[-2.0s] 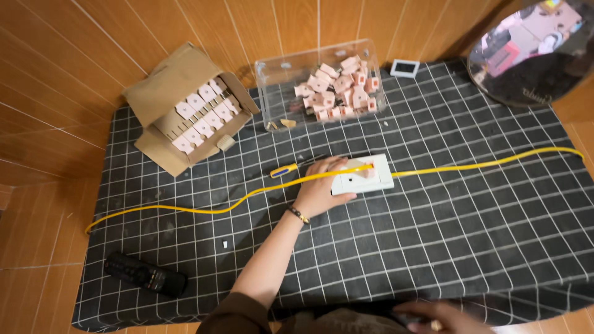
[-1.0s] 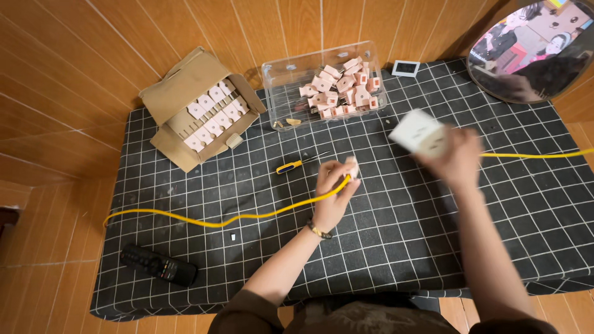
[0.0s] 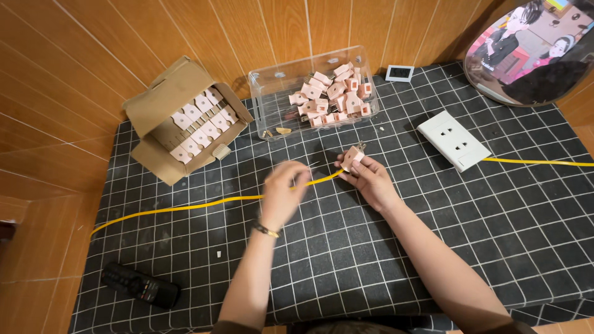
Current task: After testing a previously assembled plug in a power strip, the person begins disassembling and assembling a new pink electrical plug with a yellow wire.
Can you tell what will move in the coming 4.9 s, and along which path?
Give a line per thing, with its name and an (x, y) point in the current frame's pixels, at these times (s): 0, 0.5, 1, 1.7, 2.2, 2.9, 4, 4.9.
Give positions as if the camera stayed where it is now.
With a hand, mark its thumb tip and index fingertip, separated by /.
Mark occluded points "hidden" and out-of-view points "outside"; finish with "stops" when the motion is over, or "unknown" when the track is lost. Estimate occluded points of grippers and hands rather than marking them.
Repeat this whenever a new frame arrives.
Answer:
pink plug body: (352, 159) (358, 157) (359, 155) (362, 157) (361, 162) (358, 163) (358, 163) (365, 148)
yellow and blue screwdriver: (294, 181) (301, 163) (315, 177) (315, 173) (315, 176) (310, 177) (312, 179) (321, 174)
left hand: (307, 176)/(310, 172) (297, 164)/(298, 158) (314, 179)/(320, 171) (313, 179)/(322, 169) (312, 177)/(318, 166) (309, 176)/(314, 167) (311, 167)/(315, 171) (318, 177)/(323, 170)
right hand: (353, 161)/(345, 153) (364, 154)/(349, 143) (367, 154)/(351, 141) (355, 164)/(357, 147) (350, 173)/(357, 156) (348, 173)/(354, 156) (345, 171)/(353, 157) (373, 148)/(360, 134)

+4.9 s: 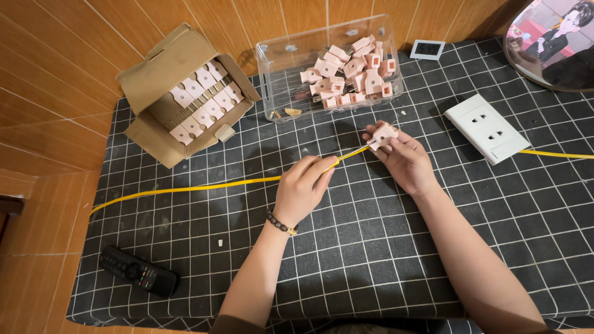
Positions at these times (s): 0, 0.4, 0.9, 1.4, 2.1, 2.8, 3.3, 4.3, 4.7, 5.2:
pink plug body: (382, 137) (381, 137) (377, 137) (373, 140) (372, 144) (374, 145) (375, 146) (378, 146) (396, 140) hidden
pink plug cover half: hidden hidden hidden hidden hidden hidden hidden (372, 152) (354, 159) (354, 159)
yellow and blue screwdriver: (332, 164) (337, 166) (335, 165) (328, 163) (322, 160) (324, 161) (325, 164) (321, 162) (314, 151) (332, 182)
left hand: (329, 168)/(336, 161) (336, 171)/(339, 163) (337, 171)/(337, 160) (322, 159)/(326, 158) (322, 160)/(328, 152) (323, 162)/(328, 153) (322, 155)/(329, 156) (317, 153)/(324, 158) (309, 150)/(313, 144) (332, 185)/(334, 177)
right hand: (391, 138)/(377, 122) (392, 141)/(376, 123) (387, 143)/(373, 124) (377, 147)/(370, 127) (375, 147)/(374, 129) (369, 149)/(370, 131) (367, 147)/(368, 129) (370, 145)/(372, 135) (381, 139)/(390, 127) (390, 140)/(388, 131)

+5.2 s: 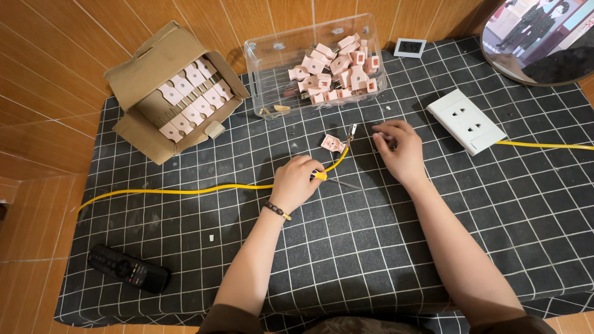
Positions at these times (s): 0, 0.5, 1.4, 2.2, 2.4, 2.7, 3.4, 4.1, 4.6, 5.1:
yellow and blue screwdriver: (320, 176) (325, 179) (328, 172) (315, 160) (314, 160) (316, 160) (314, 159) (319, 176) (323, 181) (324, 171)
left hand: (320, 179)/(321, 171) (325, 180)/(324, 173) (333, 178)/(333, 158) (316, 160)/(317, 156) (316, 161)/(317, 156) (315, 161)/(321, 154) (317, 163)/(319, 152) (321, 174)/(321, 165) (322, 180)/(322, 172) (330, 180)/(329, 160)
right hand: (375, 135)/(373, 125) (373, 133)/(371, 127) (366, 142)/(363, 138) (367, 146)/(363, 142) (366, 146)/(363, 142) (365, 145)/(364, 140) (363, 146)/(364, 142) (366, 139)/(365, 135) (372, 132)/(365, 128) (364, 142)/(360, 137)

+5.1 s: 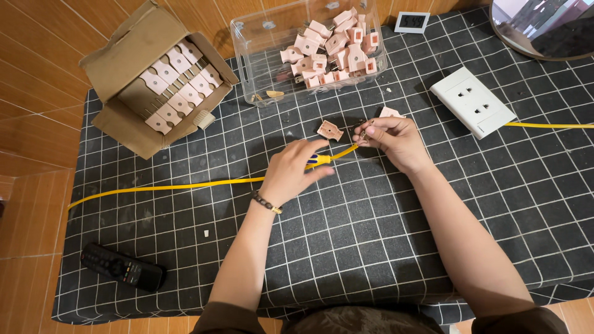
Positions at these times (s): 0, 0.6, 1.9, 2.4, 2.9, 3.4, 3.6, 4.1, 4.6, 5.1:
pink plug body: (390, 113) (390, 113) (390, 113) (390, 113) (390, 113) (390, 113) (390, 113) (390, 113) (391, 117) (371, 138)
yellow and blue screwdriver: (322, 160) (311, 149) (312, 148) (309, 153) (307, 148) (315, 163) (311, 158) (331, 184) (326, 179) (321, 183)
metal plug prong: (362, 135) (361, 136) (361, 134) (360, 133) (360, 134) (363, 139) (377, 124) (341, 169) (340, 163) (338, 159)
left hand: (329, 168)/(327, 147) (310, 150)/(313, 142) (309, 149)/(315, 142) (304, 144)/(311, 147) (314, 149)/(312, 146) (317, 168)/(318, 161) (319, 161)/(311, 157) (335, 169)/(342, 163) (332, 164)/(335, 161) (327, 161)/(333, 159)
right hand: (364, 126)/(359, 122) (365, 130)/(360, 125) (360, 132)/(360, 127) (356, 132)/(357, 127) (360, 126)/(359, 123) (363, 125)/(363, 130) (376, 115)/(375, 116) (340, 169)/(333, 168) (378, 123)/(388, 104) (379, 127)/(363, 140)

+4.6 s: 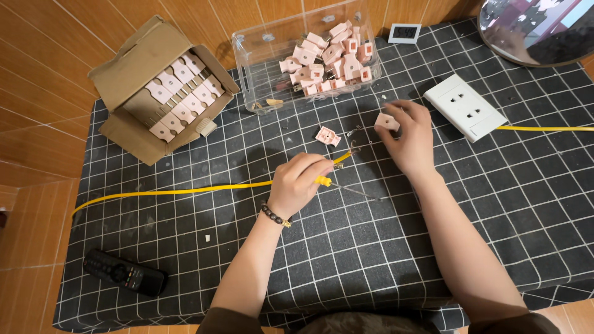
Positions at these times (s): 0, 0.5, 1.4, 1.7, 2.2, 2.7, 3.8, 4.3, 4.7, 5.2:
pink plug body: (387, 122) (368, 141) (348, 169) (346, 170) (378, 124) (377, 127) (372, 129) stops
yellow and blue screwdriver: (325, 181) (320, 184) (319, 197) (319, 195) (303, 141) (323, 153) stops
metal plug prong: (338, 165) (336, 162) (339, 166) (351, 146) (372, 115) (370, 119) (365, 122) stops
left hand: (330, 167)/(334, 164) (325, 164)/(331, 161) (328, 166)/(333, 164) (329, 164)/(333, 159) (300, 143)/(299, 138) (321, 156)/(324, 145) stops
right hand: (374, 127)/(383, 110) (375, 130)/(360, 143) (339, 176)/(337, 180) (337, 170)/(334, 175) (368, 125)/(367, 120) (370, 130)/(370, 117) (366, 133)/(365, 120) stops

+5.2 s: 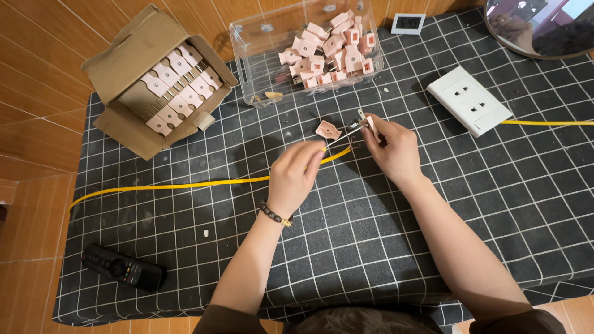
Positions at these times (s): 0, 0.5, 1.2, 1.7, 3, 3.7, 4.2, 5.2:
pink plug body: (371, 126) (370, 126) (375, 116) (383, 115) (345, 159) (366, 127) stops
yellow and blue screwdriver: (321, 150) (321, 152) (319, 146) (305, 155) (314, 181) (294, 136) (313, 152) (321, 149)
metal plug prong: (355, 124) (355, 124) (355, 124) (356, 112) (335, 152) hidden hidden hidden
left hand: (320, 152)/(324, 143) (319, 152)/(319, 137) (318, 151)/(321, 142) (318, 147)/(314, 140) (326, 156)/(332, 155) (297, 139)/(292, 124) (318, 155)/(316, 145) (321, 152)/(321, 146)
right hand: (364, 130)/(366, 116) (364, 130)/(365, 117) (378, 110)/(367, 115) (385, 104)/(370, 111) (343, 159)/(342, 171) (360, 127)/(354, 130) (365, 125)/(360, 122) (363, 130)/(364, 122)

